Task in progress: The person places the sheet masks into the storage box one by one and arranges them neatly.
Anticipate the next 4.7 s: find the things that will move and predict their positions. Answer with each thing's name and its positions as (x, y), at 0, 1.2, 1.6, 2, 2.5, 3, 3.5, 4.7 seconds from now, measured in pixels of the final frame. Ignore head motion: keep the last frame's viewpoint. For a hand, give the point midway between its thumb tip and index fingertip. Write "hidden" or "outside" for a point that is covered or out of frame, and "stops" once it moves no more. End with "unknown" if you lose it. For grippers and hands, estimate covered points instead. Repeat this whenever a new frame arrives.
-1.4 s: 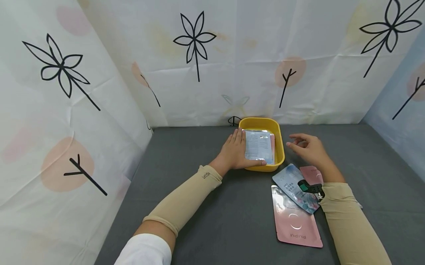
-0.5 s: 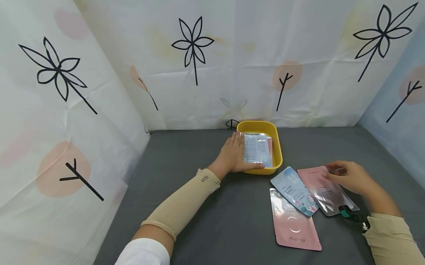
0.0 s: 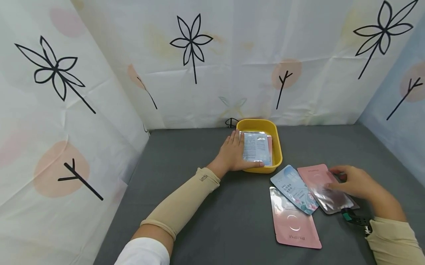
pink and silver sheet mask packet: (325, 188) (329, 186) (327, 187) (331, 179) (321, 160) (291, 147) (282, 151) (258, 149)
right hand: (329, 180) (329, 178) (328, 178) (332, 169) (329, 148) (301, 135) (294, 135) (284, 148)

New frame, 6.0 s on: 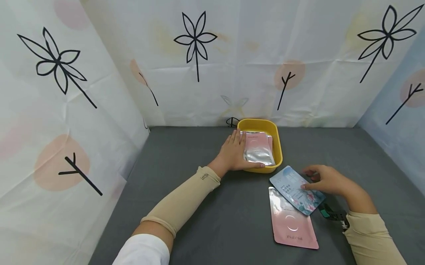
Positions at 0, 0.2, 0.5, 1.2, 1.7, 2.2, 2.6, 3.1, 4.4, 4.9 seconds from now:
blue floral sheet mask packet: (297, 190) (297, 190) (297, 190) (296, 191) (298, 189) (304, 179) (303, 163) (293, 153) (259, 150) (259, 150)
right hand: (303, 182) (302, 183) (297, 184) (292, 184) (294, 179) (301, 167) (307, 152) (300, 141) (288, 150) (291, 160)

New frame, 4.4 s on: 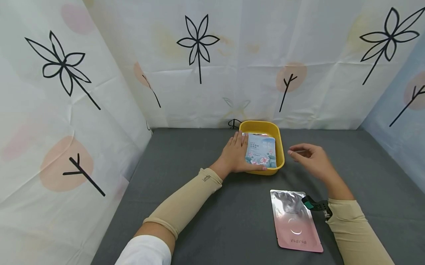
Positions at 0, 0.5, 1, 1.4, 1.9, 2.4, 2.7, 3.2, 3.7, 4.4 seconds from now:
pink and silver sheet mask packet: (296, 220) (296, 220) (296, 220) (296, 220) (295, 220) (294, 218) (294, 220) (294, 215) (296, 201) (304, 153)
right hand: (290, 151) (293, 162) (301, 188) (297, 198) (292, 202) (291, 205) (293, 206) (294, 198) (299, 183) (315, 139)

